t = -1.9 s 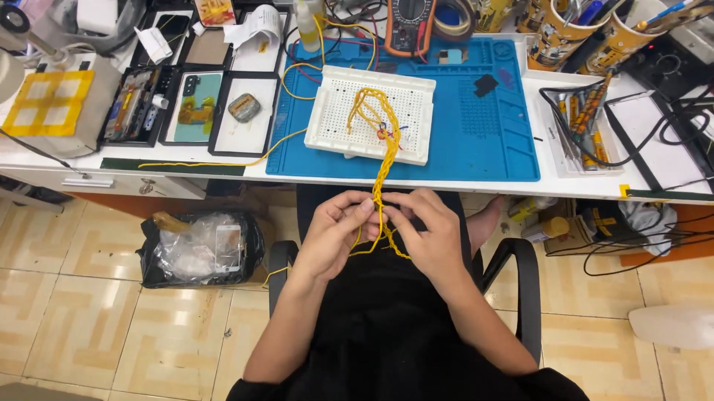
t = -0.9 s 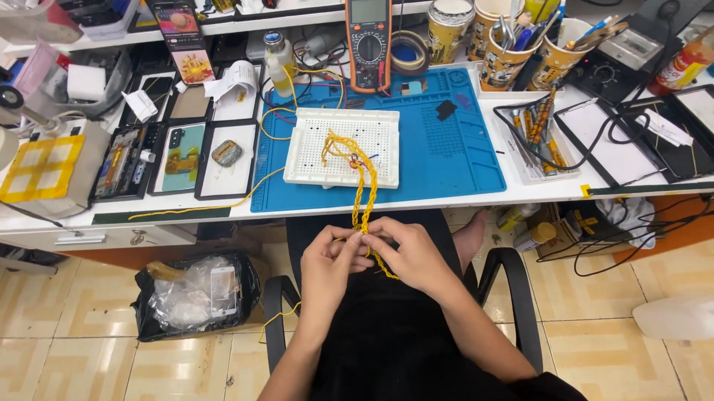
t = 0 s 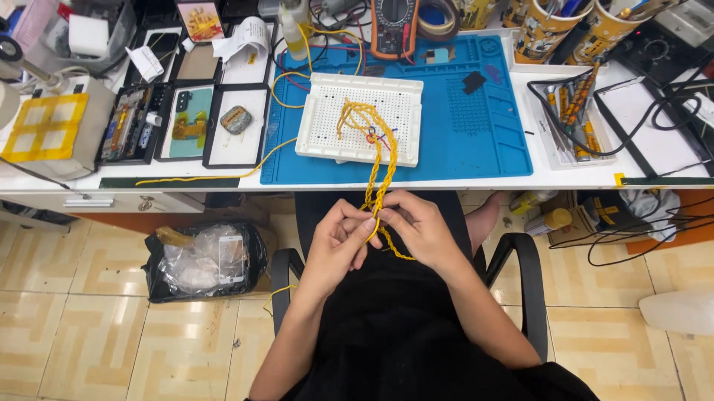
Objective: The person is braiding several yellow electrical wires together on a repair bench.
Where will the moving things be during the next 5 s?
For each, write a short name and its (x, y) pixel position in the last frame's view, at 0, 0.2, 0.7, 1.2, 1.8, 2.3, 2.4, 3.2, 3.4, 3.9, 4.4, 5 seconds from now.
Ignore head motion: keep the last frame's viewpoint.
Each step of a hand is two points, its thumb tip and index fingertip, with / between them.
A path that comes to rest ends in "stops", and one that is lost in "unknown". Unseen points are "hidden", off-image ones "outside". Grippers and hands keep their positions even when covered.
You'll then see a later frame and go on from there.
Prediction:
braided yellow wire bundle: (378, 204) (377, 204) (376, 196) (376, 199) (371, 199) (376, 202) (373, 202) (372, 206) (382, 208) (431, 194) (425, 189) (420, 183)
left hand: (371, 220)/(370, 218) (372, 226)/(373, 223) (377, 222)/(380, 212) (372, 223)/(379, 209) (374, 225)/(373, 220) (381, 223)/(376, 215) (379, 219)/(374, 214) (376, 229)/(355, 213) (385, 237)/(361, 218) (371, 269)/(373, 272) (304, 356)/(323, 352) (277, 377)/(280, 355)
right hand: (381, 209)/(375, 207) (379, 212)/(375, 209) (378, 209)/(377, 209) (379, 210)/(378, 209) (386, 219)/(371, 211) (391, 224)/(377, 209) (382, 237)/(371, 211) (382, 222)/(371, 224) (374, 227)/(380, 235) (427, 190)/(420, 207) (415, 189)/(409, 205) (414, 175)/(406, 193)

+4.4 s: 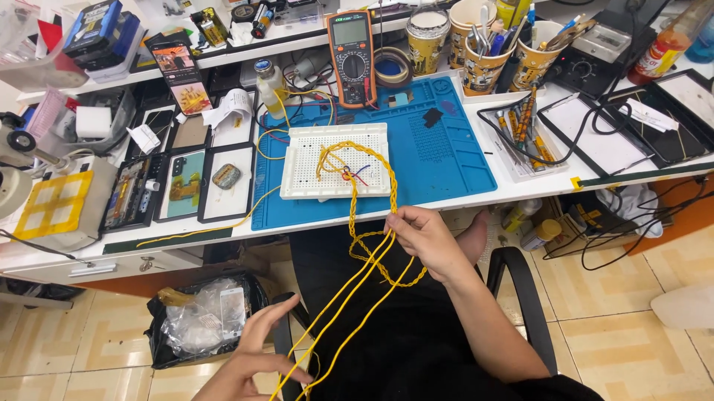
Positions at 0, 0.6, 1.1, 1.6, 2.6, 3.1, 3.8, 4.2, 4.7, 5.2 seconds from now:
braided yellow wire bundle: (394, 216) (391, 211) (397, 206) (387, 213) (370, 236) (363, 242) stops
left hand: (296, 386)/(317, 384) outside/(277, 395) unknown
right hand: (388, 217)/(386, 233) (386, 205)/(381, 223) (395, 197)/(389, 211) (381, 210)/(380, 224) (366, 231)/(367, 241) (368, 248)/(359, 241) (367, 256)/(355, 235) (371, 251)/(357, 242) (368, 253)/(357, 244) (366, 257)/(361, 241)

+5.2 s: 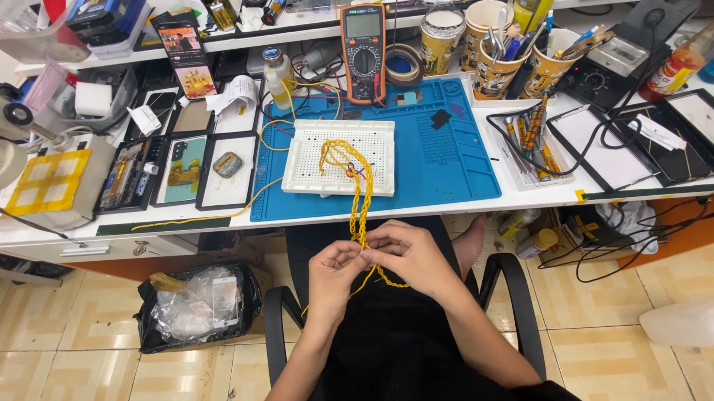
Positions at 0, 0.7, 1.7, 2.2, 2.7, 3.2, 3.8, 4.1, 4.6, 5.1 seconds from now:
braided yellow wire bundle: (363, 237) (366, 234) (362, 237) (366, 238) (373, 236) (383, 236) (369, 240) (367, 241) (392, 223) (446, 192)
left hand: (370, 252)/(366, 248) (371, 252)/(358, 238) (358, 256)/(356, 257) (363, 255)/(362, 251) (371, 258)/(368, 247) (357, 254)/(361, 249) (360, 256)/(361, 250) (367, 265)/(364, 262) (344, 293)/(328, 306) (166, 344)/(182, 358)
right hand: (365, 254)/(361, 238) (371, 245)/(365, 237) (359, 251)/(362, 248) (361, 252)/(357, 246) (367, 247)/(370, 243) (377, 234)/(370, 244) (366, 252)/(368, 247) (364, 256)/(370, 251) (384, 236)/(385, 234) (436, 196)/(435, 198)

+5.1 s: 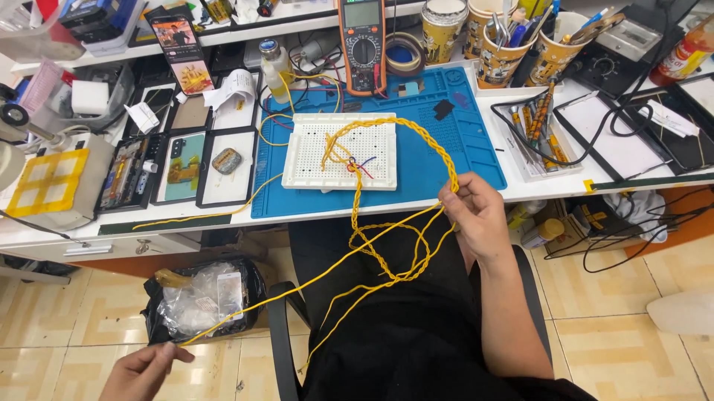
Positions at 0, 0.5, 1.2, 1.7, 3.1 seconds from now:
braided yellow wire bundle: (453, 187) (409, 219) (398, 216) (398, 221) (396, 228)
left hand: (175, 344)/(191, 357) (355, 275)/(351, 251) (386, 225)/(385, 219) (392, 249)/(388, 227) (381, 253)/(385, 246)
right hand: (442, 192)/(442, 194) (399, 222)/(400, 223) (401, 232)/(394, 217) (391, 237)/(391, 223) (390, 245)/(390, 244)

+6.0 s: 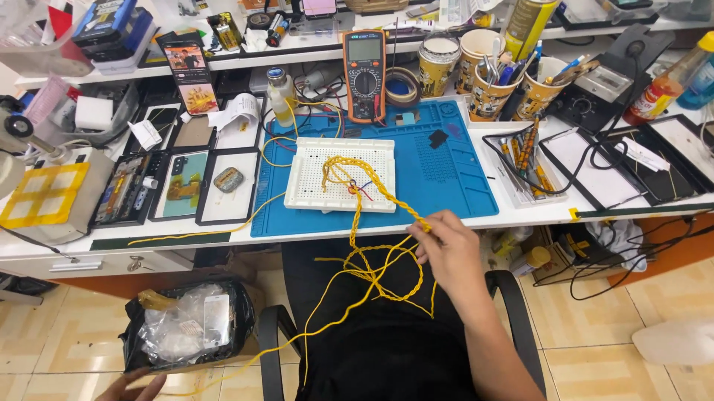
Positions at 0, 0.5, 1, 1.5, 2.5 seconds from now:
braided yellow wire bundle: (422, 225) (386, 236) (383, 238) (379, 243) (373, 239)
right hand: (412, 230)/(409, 231) (365, 249)/(362, 252) (363, 246)/(358, 243) stops

